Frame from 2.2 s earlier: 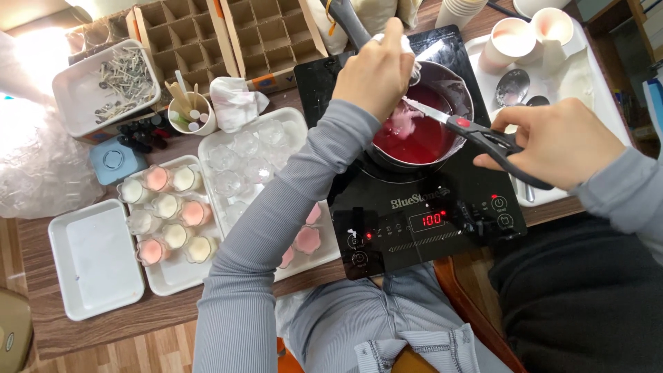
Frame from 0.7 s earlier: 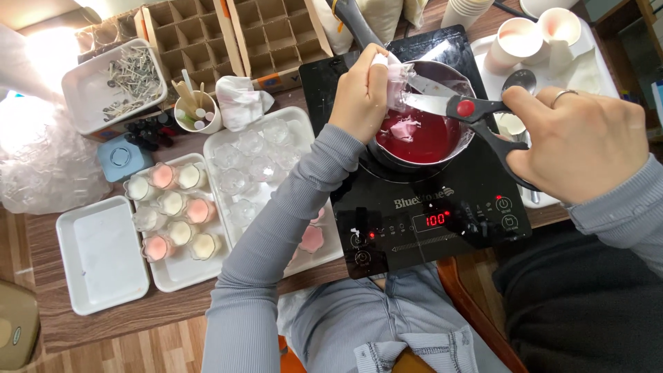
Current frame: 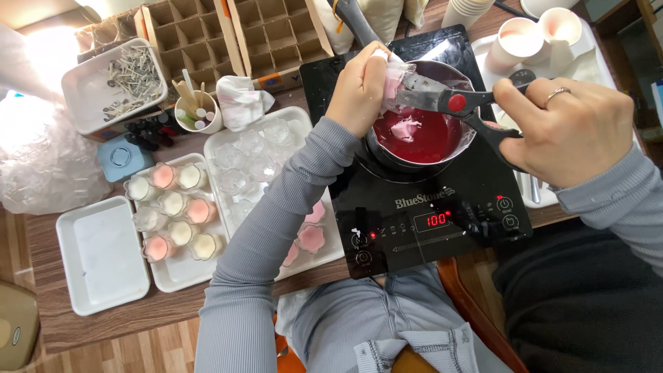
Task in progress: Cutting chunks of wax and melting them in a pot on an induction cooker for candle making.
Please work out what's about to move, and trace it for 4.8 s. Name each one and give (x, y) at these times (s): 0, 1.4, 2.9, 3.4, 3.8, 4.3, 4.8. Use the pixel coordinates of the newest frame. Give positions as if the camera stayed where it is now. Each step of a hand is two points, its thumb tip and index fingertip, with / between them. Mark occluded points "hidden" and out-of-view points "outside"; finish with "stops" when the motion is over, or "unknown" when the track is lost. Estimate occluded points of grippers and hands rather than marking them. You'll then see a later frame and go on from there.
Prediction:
black-handled scissors with red pivot: (459, 104) (481, 124) (468, 111) (458, 99) (455, 99) (494, 121) (502, 117)
clear flower-shaped candle cup: (396, 85) (380, 80) (387, 95) (386, 94) (391, 96) (381, 88) (381, 88)
left hand: (377, 57)/(393, 68) (392, 93)/(390, 55) (400, 112)/(394, 70) (409, 108)/(394, 78) (398, 100)/(396, 73) (396, 109)/(367, 68) (390, 115)/(376, 65)
right hand: (511, 122)/(509, 94) (533, 135)/(523, 104) (515, 127)/(526, 97) (522, 109)/(515, 80) (510, 107)/(509, 81) (540, 151)/(537, 111) (541, 150)/(541, 101)

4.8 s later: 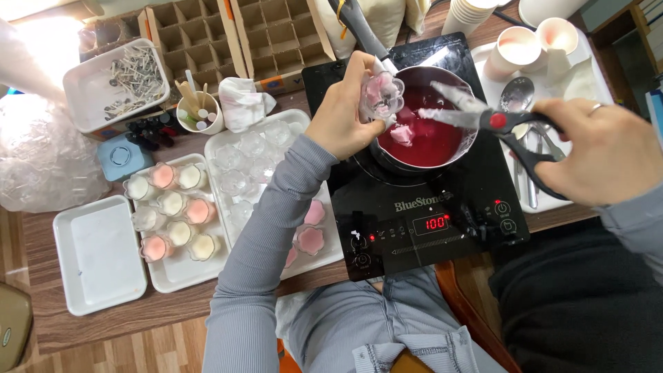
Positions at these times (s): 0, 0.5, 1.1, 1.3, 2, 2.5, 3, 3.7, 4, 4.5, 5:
black-handled scissors with red pivot: (499, 122) (476, 109) (464, 110) (454, 111) (456, 106) (468, 115) (490, 134) (507, 118) (476, 125) (456, 113) (446, 117)
clear flower-shaped candle cup: (381, 93) (393, 98) (390, 102) (394, 106) (397, 96) (394, 94) (380, 90) (383, 93) (390, 96) (400, 96) (397, 86)
left hand: (390, 119)/(376, 71) (394, 121)/(394, 75) (400, 115)/(394, 83) (408, 124)/(401, 86) (395, 91)/(395, 69) (391, 111)/(386, 65) (380, 110)/(378, 63) (385, 107)/(383, 63) (376, 101)/(397, 67) (398, 83)/(406, 64) (379, 84)/(394, 51)
right hand: (537, 155)/(537, 107) (537, 138)/(532, 96) (525, 134)/(517, 90) (518, 128)/(508, 92) (518, 122)/(509, 91) (480, 155)/(497, 114) (509, 169)/(526, 132) (545, 158)/(547, 109) (521, 151)/(527, 112) (506, 133)/(511, 107) (462, 156)/(477, 120)

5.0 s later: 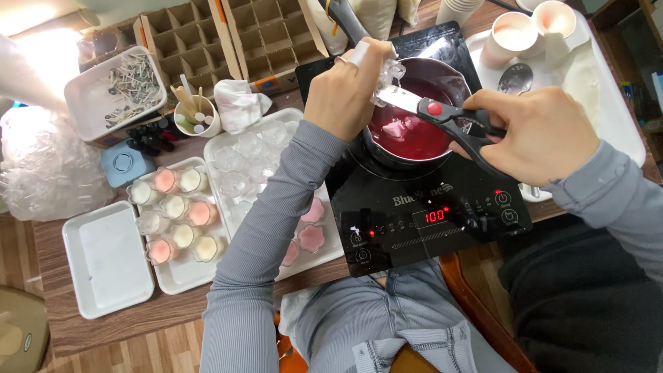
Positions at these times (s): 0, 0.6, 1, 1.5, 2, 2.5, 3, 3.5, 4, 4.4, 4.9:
black-handled scissors with red pivot: (437, 110) (481, 125) (479, 121) (488, 124) (457, 125) (456, 114) (474, 117) (475, 119) (488, 109) (481, 114) (492, 122)
clear flower-shaped candle cup: (386, 81) (371, 79) (367, 88) (371, 91) (390, 91) (380, 80) (359, 78) (350, 85) (383, 141) (402, 161) (389, 146)
left hand: (368, 80)/(381, 46) (373, 96)/(355, 59) (370, 109)/(365, 60) (375, 101)/(366, 63) (376, 88)/(387, 62) (372, 88)/(366, 59) (357, 92)/(344, 50) (357, 107)/(332, 62) (388, 163)/(389, 99) (405, 184)/(407, 111) (398, 172)/(391, 105)
right hand: (455, 149)/(469, 112) (499, 159)/(513, 125) (522, 132)/(523, 108) (532, 153)/(529, 116) (509, 152)/(500, 123) (483, 151)/(496, 120) (525, 122)/(520, 102) (526, 116)/(516, 97) (528, 130)/(528, 94) (519, 135)/(527, 99) (537, 144)/(536, 108)

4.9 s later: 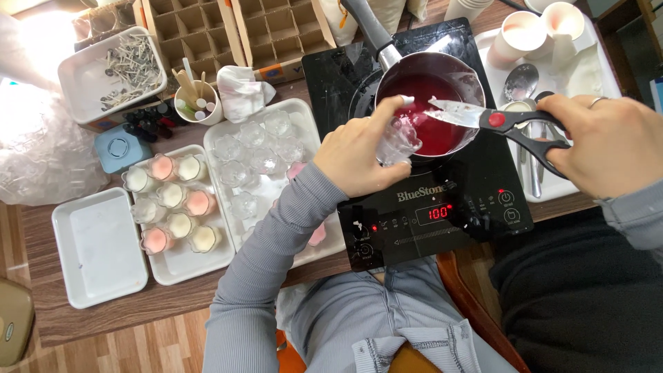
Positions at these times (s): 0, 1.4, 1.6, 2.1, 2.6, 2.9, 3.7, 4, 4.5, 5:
black-handled scissors with red pivot: (498, 120) (323, 175) (302, 185) (302, 183) (307, 181) (311, 178) (318, 174) (317, 175) (315, 175) (363, 164)
clear flower-shaped candle cup: (397, 140) (274, 171) (246, 185) (257, 183) (257, 181) (257, 181) (257, 181) (257, 181) (253, 182) (288, 155)
left hand: (404, 167)/(400, 98) (282, 189)/(251, 149) (259, 200)/(226, 170) (273, 193)/(238, 172) (270, 190)/(242, 173) (266, 197)/(249, 170) (263, 197)/(241, 156) (261, 198)/(244, 152) (268, 199)/(223, 155) (288, 180)/(262, 128)
right hand: (543, 145)/(544, 108) (332, 217)/(328, 201) (312, 224)/(309, 211) (311, 220)/(308, 209) (314, 217)/(310, 206) (318, 216)/(315, 203) (323, 211)/(320, 197) (322, 211)/(319, 198) (321, 214)/(317, 199) (368, 210)/(365, 180)

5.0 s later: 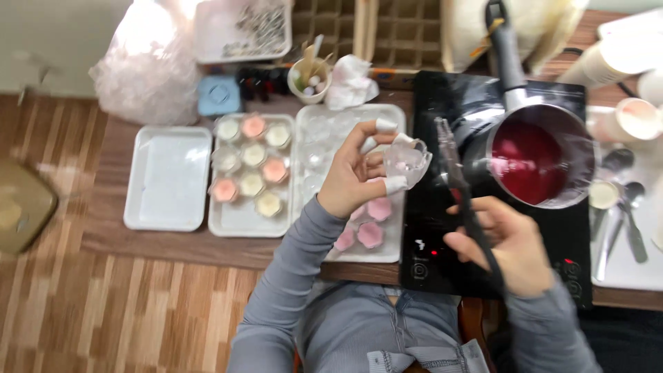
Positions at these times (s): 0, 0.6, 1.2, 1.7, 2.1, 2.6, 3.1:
black-handled scissors with red pivot: (460, 196) (599, 195) (593, 166) (592, 163) (586, 162) (571, 170) (580, 198)
clear flower-shaped candle cup: (406, 163) (523, 119) (549, 122) (548, 119) (537, 111) (541, 118) (539, 109)
left hand: (398, 185)/(390, 130) (515, 90)/(530, 94) (566, 96)/(565, 110) (565, 98)/(561, 99) (553, 77)/(551, 102) (560, 90)/(554, 102) (553, 85)/(553, 94)
right hand: (451, 240)/(454, 211) (634, 241)/(651, 219) (624, 218)/(640, 193) (619, 217)/(637, 197) (612, 212)/(626, 202) (599, 217)/(614, 202) (611, 246)/(626, 226)

